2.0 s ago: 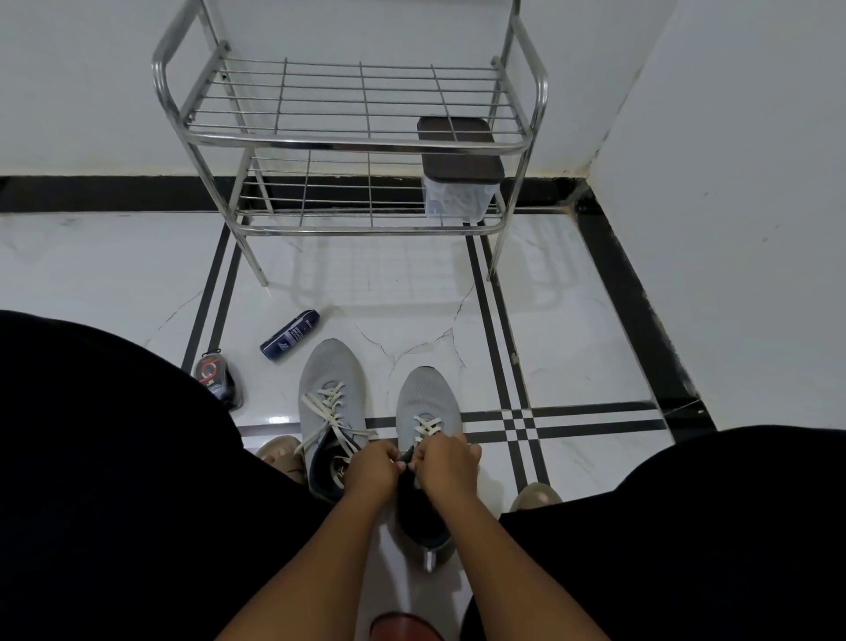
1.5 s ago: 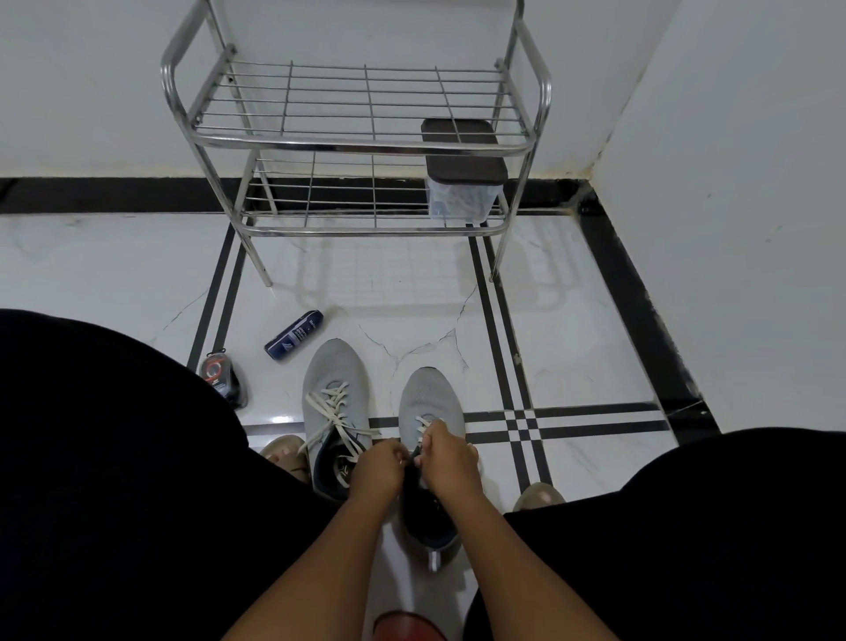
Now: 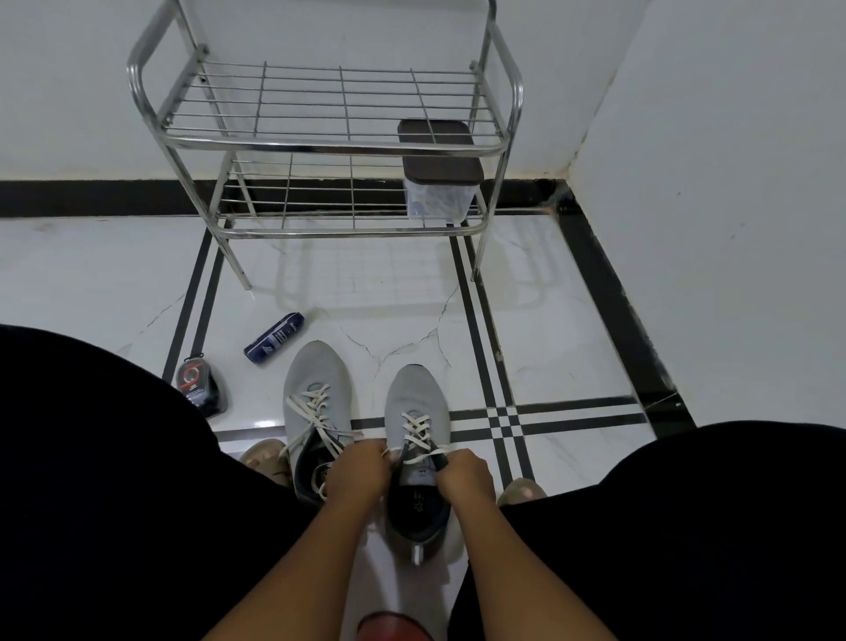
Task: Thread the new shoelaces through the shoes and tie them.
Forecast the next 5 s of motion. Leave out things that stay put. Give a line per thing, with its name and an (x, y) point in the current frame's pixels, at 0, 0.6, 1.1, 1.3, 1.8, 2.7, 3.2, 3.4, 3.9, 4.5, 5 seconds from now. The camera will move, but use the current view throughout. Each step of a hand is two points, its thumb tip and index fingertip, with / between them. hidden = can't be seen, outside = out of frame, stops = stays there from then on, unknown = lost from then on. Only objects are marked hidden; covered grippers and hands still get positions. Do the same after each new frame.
white shoelace: (416, 440) (417, 438) (414, 426) (418, 421) (407, 413) (415, 419) (420, 426) (420, 432) (418, 429) (418, 424) (422, 437)
left hand: (390, 451)/(385, 463) (388, 434)/(392, 414) (431, 390)/(435, 399) (407, 351)/(435, 368) (387, 352)/(386, 346) (365, 379)/(370, 374) (422, 408)/(432, 407) (415, 416)/(414, 420) (425, 446)/(423, 448) (433, 442)/(432, 449) (389, 454)/(372, 441)
right hand: (442, 468)/(446, 468) (454, 466)/(452, 464) (438, 430)/(433, 430) (446, 396)/(427, 388) (446, 391)/(433, 388) (480, 400)/(476, 393) (429, 411)/(431, 402) (458, 418)/(445, 416) (452, 474)/(438, 474) (447, 460)/(439, 460) (559, 428)/(545, 424)

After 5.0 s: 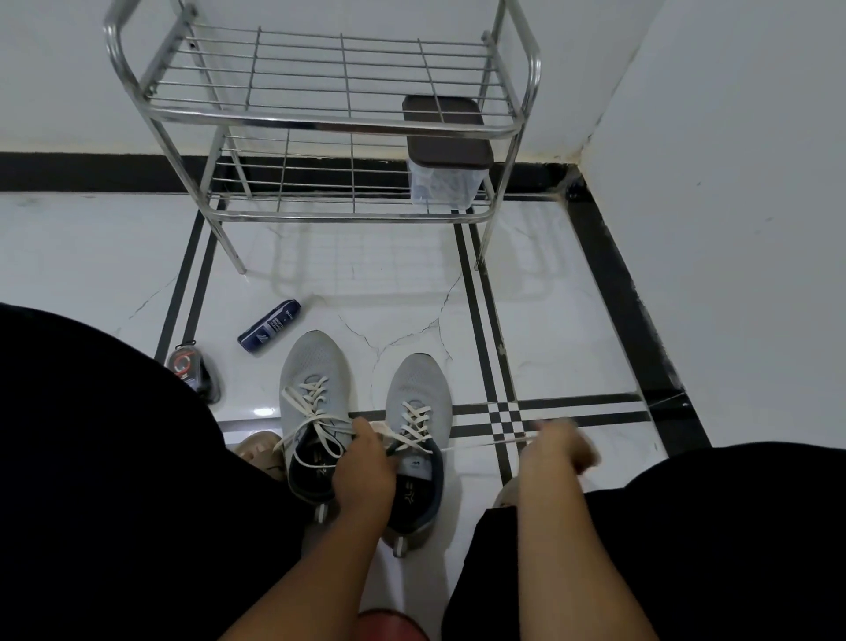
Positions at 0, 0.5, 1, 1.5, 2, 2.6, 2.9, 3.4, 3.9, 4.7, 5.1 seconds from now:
gray sneaker: (415, 452) (415, 455) (418, 456) (418, 453) (416, 495) stops
white shoelace: (420, 434) (419, 436) (419, 432) (419, 431) (416, 424) (428, 390) (430, 384) (433, 387) stops
left hand: (386, 452)/(370, 438) (391, 451)/(378, 448) (399, 452)/(395, 457) (384, 431)/(392, 438) (383, 321)/(376, 290) (443, 261)/(445, 261) (455, 251)/(449, 254) (459, 254)/(459, 259) (469, 257)/(455, 243) (474, 279)/(476, 278) (476, 279)/(477, 279)
right hand: (563, 429)/(548, 424) (468, 462)/(469, 468) (449, 453)/(443, 465) (444, 451)/(449, 454) (484, 335)/(472, 317) (472, 267)/(476, 262) (463, 261)/(467, 260) (466, 260)/(469, 255) (460, 259)/(465, 254) (480, 261)/(478, 257) (513, 252)/(495, 265)

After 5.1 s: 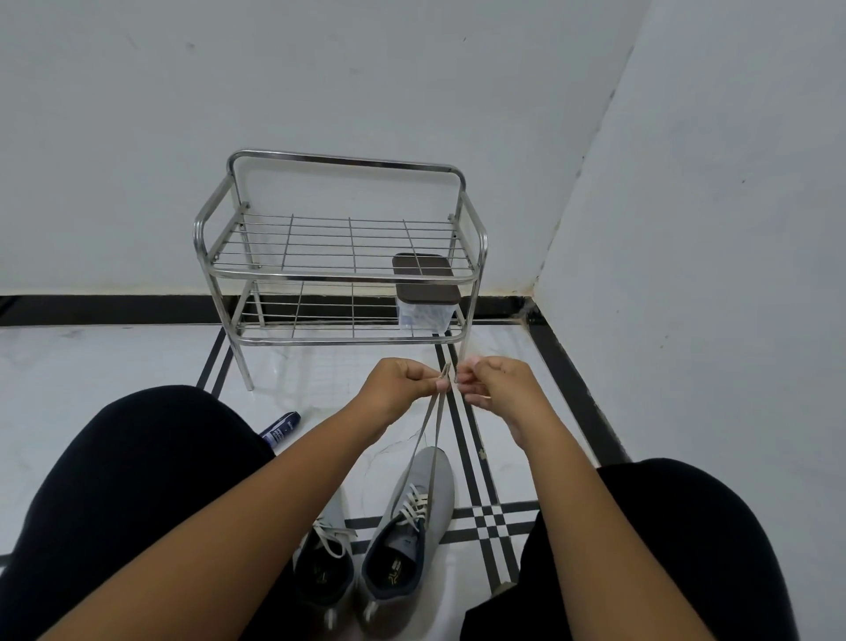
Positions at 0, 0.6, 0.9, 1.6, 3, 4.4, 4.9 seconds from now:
white shoelace: (423, 468) (418, 461) (414, 459) (405, 461) (408, 485) (402, 512) (403, 513)
left hand: (447, 382)/(448, 382) (438, 371)/(438, 376) (435, 369)/(435, 373) (426, 365)/(426, 369) (425, 451)/(425, 440) (313, 468)/(271, 465) (379, 522)/(381, 514)
right hand: (473, 363)/(461, 372) (395, 574)/(418, 586) (406, 590)/(420, 591) (438, 510)/(438, 506) (441, 430)/(437, 444) (494, 517)/(493, 520) (420, 529)/(413, 529)

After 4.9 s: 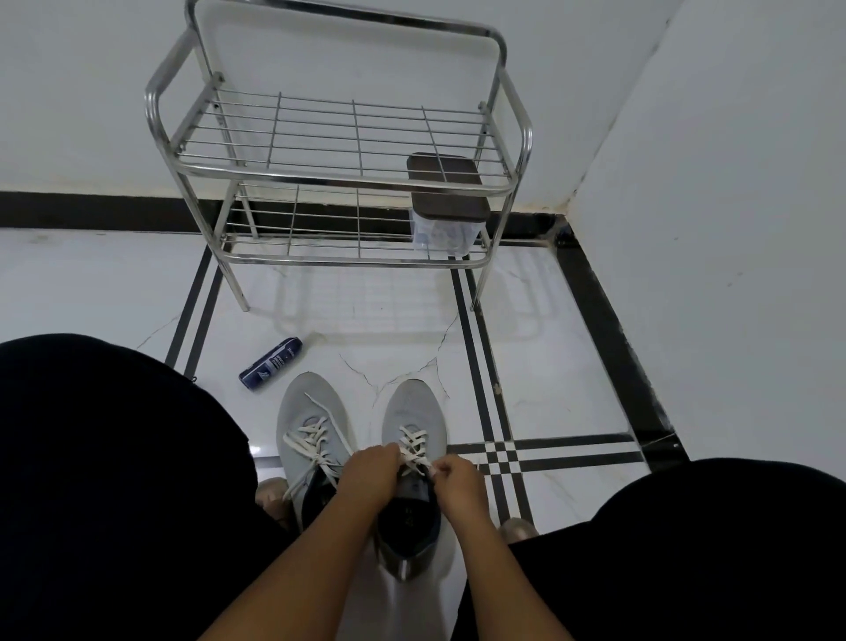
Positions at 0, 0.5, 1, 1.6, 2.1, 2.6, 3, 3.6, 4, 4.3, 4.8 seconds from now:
white shoelace: (414, 453) (415, 452) (419, 466) (418, 479) (417, 479) (419, 480) (425, 479) stops
left hand: (388, 463)/(391, 453) (398, 459)/(395, 473) (375, 452)/(381, 456) (391, 468)/(390, 480) (397, 496)/(392, 483) (395, 487)/(391, 491) (409, 470)/(421, 476) (415, 462)/(425, 468) (415, 471)/(426, 465) (415, 471)/(427, 463) (420, 467)/(425, 472)
right hand: (432, 470)/(424, 469) (454, 451)/(442, 466) (467, 460)/(464, 460) (461, 453)/(448, 467) (437, 506)/(445, 497) (438, 503)/(444, 504) (459, 459)/(427, 475) (437, 467)/(432, 472) (433, 476)/(421, 462) (429, 479)/(423, 459) (435, 464)/(428, 465)

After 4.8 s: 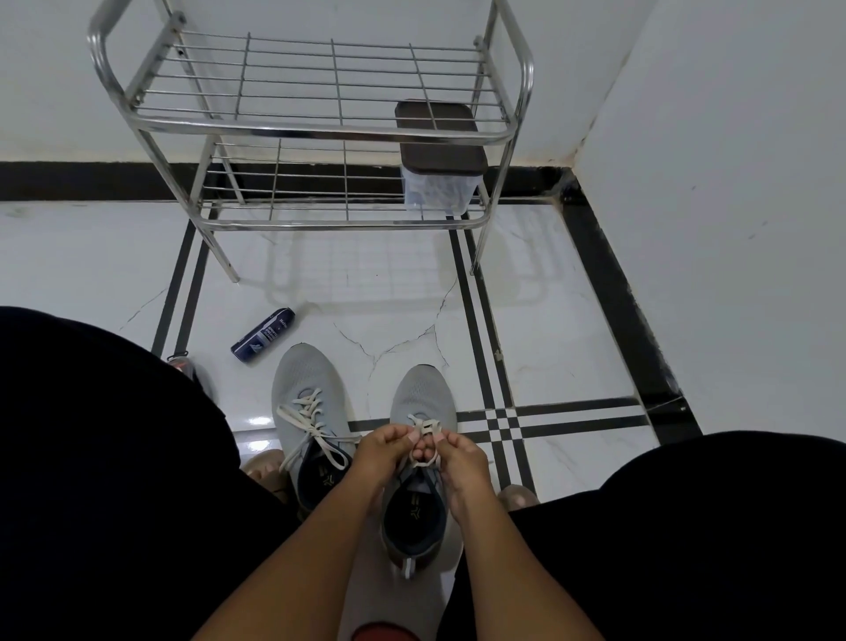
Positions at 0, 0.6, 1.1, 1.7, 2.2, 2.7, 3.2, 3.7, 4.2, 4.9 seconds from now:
gray sneaker: (418, 469) (418, 469) (418, 469) (418, 469) (418, 469) (418, 469) (418, 469) (418, 469) (418, 469) (383, 423)
white shoelace: (424, 444) (425, 442) (419, 443) (417, 449) (418, 447) (412, 454) (407, 454) (408, 449) (402, 449) outside
left hand: (417, 437)/(422, 442) (427, 434)/(427, 447) (425, 440)/(424, 455) (413, 451)/(401, 437) (411, 445)/(434, 445) (393, 445)/(394, 439) (385, 440)/(388, 449) (376, 431)/(376, 451) (376, 427)/(376, 440) (311, 483)/(299, 497)
right hand: (433, 433)/(426, 435) (429, 429)/(418, 433) (423, 428)/(411, 430) (413, 454)/(424, 449) (428, 445)/(429, 451) (431, 461)/(442, 468) (434, 453)/(436, 465) (448, 450)/(445, 476) (430, 455)/(433, 474) (417, 451)/(421, 462)

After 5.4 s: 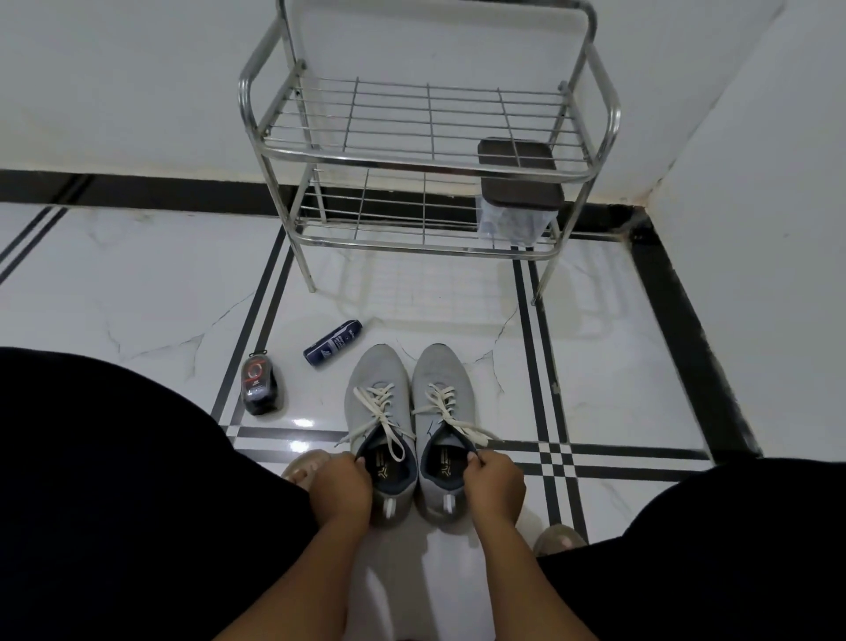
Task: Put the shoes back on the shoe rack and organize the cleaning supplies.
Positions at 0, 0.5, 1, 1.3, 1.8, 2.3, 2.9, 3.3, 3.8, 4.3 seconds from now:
gray sneaker: (444, 431) (463, 397) (478, 187) (459, 86) (410, 88) (406, 99) (409, 95) (410, 101) (418, 117) (418, 117)
gray sneaker: (381, 431) (380, 377) (350, 196) (356, 103) (336, 100) (334, 95) (339, 87) (339, 85) (336, 92) (336, 92)
left hand: (355, 455)/(349, 466) (344, 403)/(342, 426) (269, 178)/(261, 210) (290, 52)/(279, 64) (289, 66)/(288, 83) (297, 23)/(299, 85) (354, 115)/(316, 70) (354, 111)/(319, 70) (264, 160)/(256, 175) (265, 360)/(235, 364)
right hand: (479, 453)/(475, 466) (503, 398)/(496, 425) (556, 179)/(561, 214) (516, 50)/(524, 58) (452, 73)/(455, 82) (432, 59)/(434, 91) (395, 112)/(422, 74) (397, 110)/(430, 113) (302, 207)/(331, 225) (330, 333)/(340, 358)

